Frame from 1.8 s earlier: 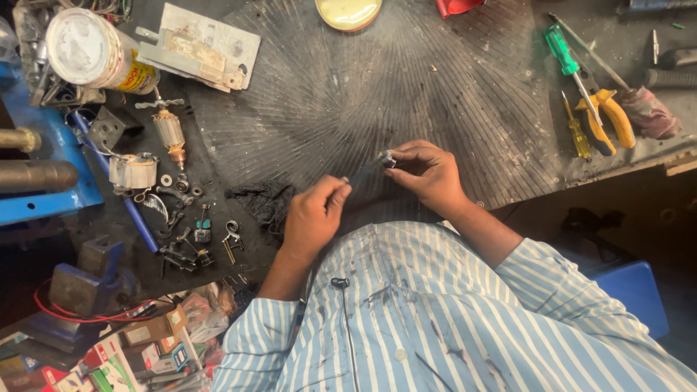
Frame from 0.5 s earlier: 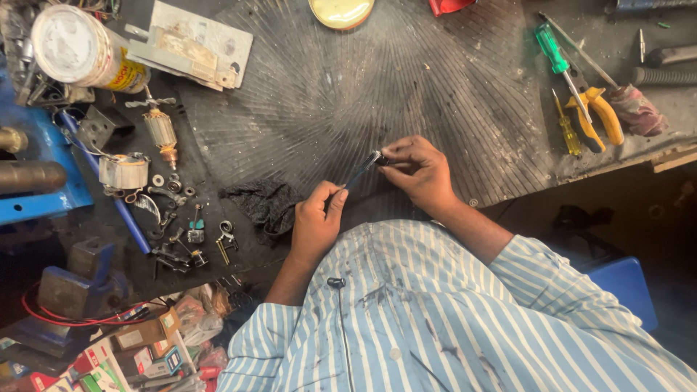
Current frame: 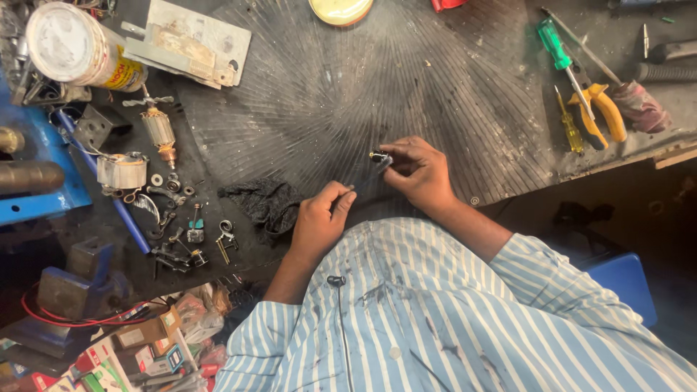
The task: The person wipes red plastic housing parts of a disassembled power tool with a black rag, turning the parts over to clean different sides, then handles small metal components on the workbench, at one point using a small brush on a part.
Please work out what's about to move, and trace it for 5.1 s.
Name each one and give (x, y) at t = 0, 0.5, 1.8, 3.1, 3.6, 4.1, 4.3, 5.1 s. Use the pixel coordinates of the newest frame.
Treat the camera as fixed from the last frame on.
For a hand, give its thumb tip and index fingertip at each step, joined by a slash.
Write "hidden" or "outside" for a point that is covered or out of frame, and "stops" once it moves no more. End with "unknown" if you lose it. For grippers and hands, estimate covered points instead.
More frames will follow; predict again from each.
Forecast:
blue toothbrush: (357, 181) (351, 180) (348, 183) (347, 178) (344, 176) (343, 174) (344, 175) (354, 165)
left hand: (351, 191)/(346, 191) (345, 191)/(341, 194) (334, 194)/(328, 191) (340, 188)/(331, 189) (338, 187)/(329, 188) (339, 186)/(328, 188) (339, 186)/(328, 188) (352, 181)/(343, 179)

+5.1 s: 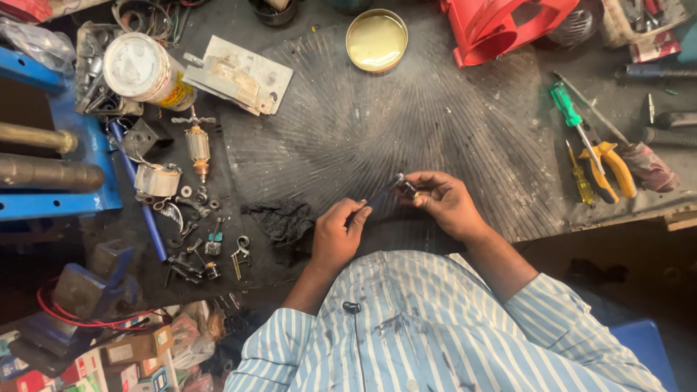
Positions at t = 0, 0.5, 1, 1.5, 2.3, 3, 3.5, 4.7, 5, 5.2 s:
blue toothbrush: (375, 198) (382, 206) (371, 209) (366, 214) (370, 218) (379, 199) (384, 202) stops
small black cylindrical part: (407, 188) (405, 189) (398, 192) (396, 196) (396, 200) (413, 180) (410, 189) stops
left hand: (372, 213)/(363, 210) (377, 214)/(367, 213) (369, 218)/(359, 217) (363, 221)/(354, 219) (364, 224)/(355, 224) (372, 210)/(362, 210) (376, 213)/(368, 210) (374, 218)/(365, 216) stops
right hand: (411, 196)/(404, 175) (407, 196)/(401, 174) (397, 195)/(389, 173) (395, 188)/(385, 173) (401, 192)/(385, 175) (405, 189)/(410, 160) (405, 201)/(408, 173) (406, 200)/(408, 174) stops

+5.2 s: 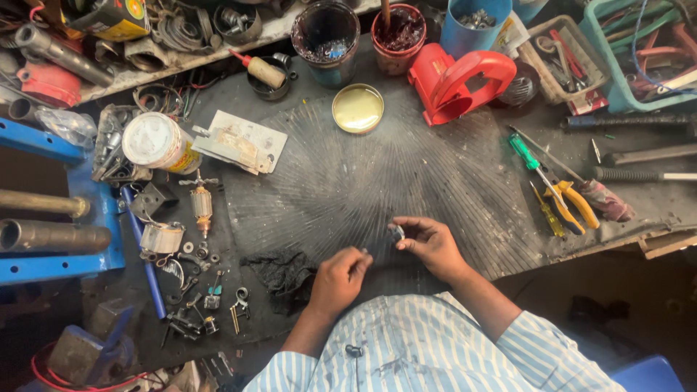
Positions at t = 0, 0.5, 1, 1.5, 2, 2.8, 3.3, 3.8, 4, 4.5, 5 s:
blue toothbrush: (372, 247) (371, 243) (376, 252) (372, 248) (370, 252) (345, 210) stops
black rag: (282, 277) (282, 277) (282, 277) (282, 277) (282, 277) (282, 277) (328, 264) (327, 274) (313, 331) (397, 284) (383, 278)
small black cylindrical part: (397, 232) (395, 229) (395, 234) (399, 238) (394, 240) (400, 232) (392, 252) (416, 254) (417, 274) hidden hidden
left hand: (368, 258)/(361, 259) (367, 253)/(357, 256) (369, 259)/(360, 259) (368, 259)/(360, 260) (366, 260)/(362, 261) (317, 270)/(309, 253) (306, 278)/(307, 252) (310, 253)/(326, 249) (268, 293)/(304, 276) (402, 291)/(402, 272) (384, 273)/(385, 271)
right hand: (394, 241)/(390, 215) (395, 235)/(395, 210) (395, 244)/(392, 215) (394, 245)/(392, 225) (393, 243)/(393, 227) (402, 240)/(398, 207) (395, 274)/(393, 229) (414, 278)/(418, 234) (417, 300)/(423, 252) (398, 297)/(412, 267) (405, 290)/(393, 282)

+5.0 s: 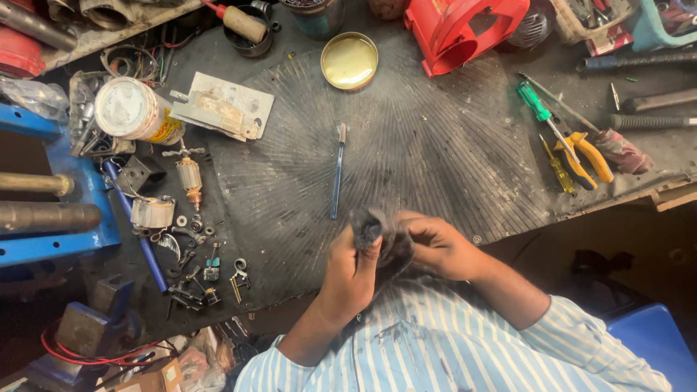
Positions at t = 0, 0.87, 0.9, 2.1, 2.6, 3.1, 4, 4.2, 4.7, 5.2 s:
black rag: (381, 242) (400, 239) (400, 240) (408, 213) (388, 221) (399, 221) (363, 232) (353, 244) (340, 269) (314, 250)
small black cylindrical part: hidden hidden hidden hidden (397, 206) (400, 211) (356, 218) (347, 230) (322, 262) (350, 240)
left hand: (380, 237)/(382, 234) (391, 242)/(394, 221) (390, 240)/(392, 220) (407, 210)/(395, 208) (377, 222)/(382, 211) (398, 227)/(398, 224) (353, 233)/(358, 209) (332, 237)/(346, 226) (331, 265)/(329, 257) (290, 243)/(286, 222)
right hand: (404, 252)/(392, 245) (413, 225)/(392, 230) (411, 226)/(392, 233) (414, 204)/(408, 211) (402, 215)/(394, 210) (406, 227)/(390, 211) (377, 244)/(365, 224) (358, 263)/(363, 253) (339, 278)/(330, 258) (347, 252)/(346, 230)

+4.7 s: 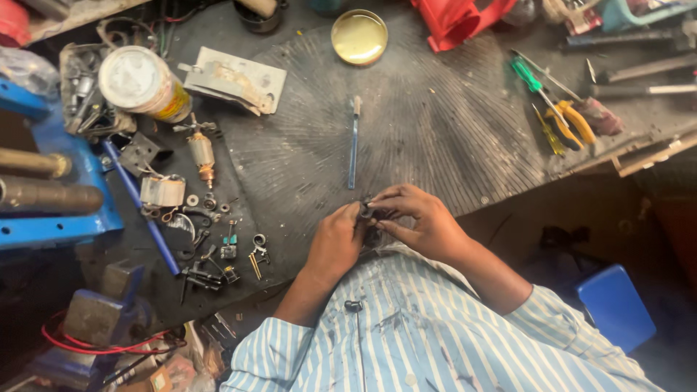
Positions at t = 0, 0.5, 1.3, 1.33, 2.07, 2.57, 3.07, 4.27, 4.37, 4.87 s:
black rag: (370, 226) (343, 211) (334, 203) (334, 203) (334, 203) (334, 203) (330, 204) (327, 205) (322, 227) (330, 225)
small black cylindrical part: (367, 210) (385, 193) (414, 98) (415, 88) outside (378, 10) (384, 11) (395, 21) stops
round gold tin lid: (359, 37) (359, 37) (358, 34) (359, 35) (331, 75) stops
left hand: (369, 217)/(365, 211) (326, 201)/(321, 181) (355, 47)/(353, 43) (355, 47)/(351, 44) (316, 99)/(316, 89) (312, 182)/(302, 161) (301, 195)/(293, 168) (324, 213)/(307, 182) (310, 216)/(302, 192) (307, 232)/(316, 238)
right hand: (382, 226)/(373, 207) (381, 206)/(379, 185) (402, 96)/(408, 84) (402, 84)/(408, 73) outside (386, 75)/(388, 55) (375, 3)/outside (313, 189)/(295, 198) (306, 238)/(305, 220) (231, 286)/(227, 268)

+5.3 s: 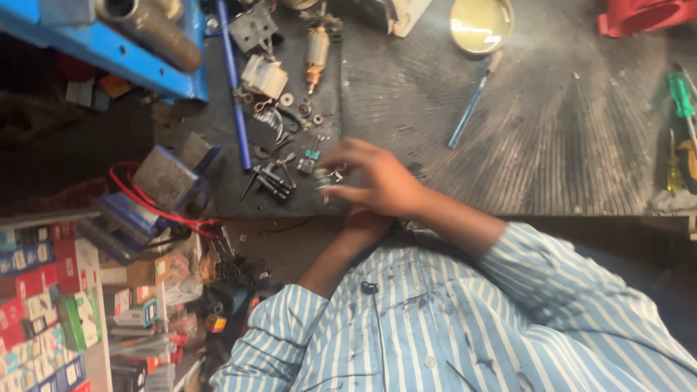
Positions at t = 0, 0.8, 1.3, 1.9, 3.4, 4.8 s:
blue toothbrush: (474, 100) (481, 110) (504, 137) (499, 131) (504, 145) (510, 127)
black rag: (408, 226) (380, 182) stops
small black and metal part with brass tip: (325, 182) (525, 167) (530, 135) (528, 132) (530, 138) (526, 141)
left hand: (399, 193)/(401, 165) (481, 116)/(476, 104) (495, 144)/(524, 119) (483, 142)/(521, 121) (485, 147)/(525, 129) (520, 135)/(512, 130)
right hand: (334, 194)/(330, 169) (525, 174)/(523, 148) (534, 142)/(530, 122) (526, 142)/(528, 122) (528, 148)/(530, 127) (528, 152)/(533, 129)

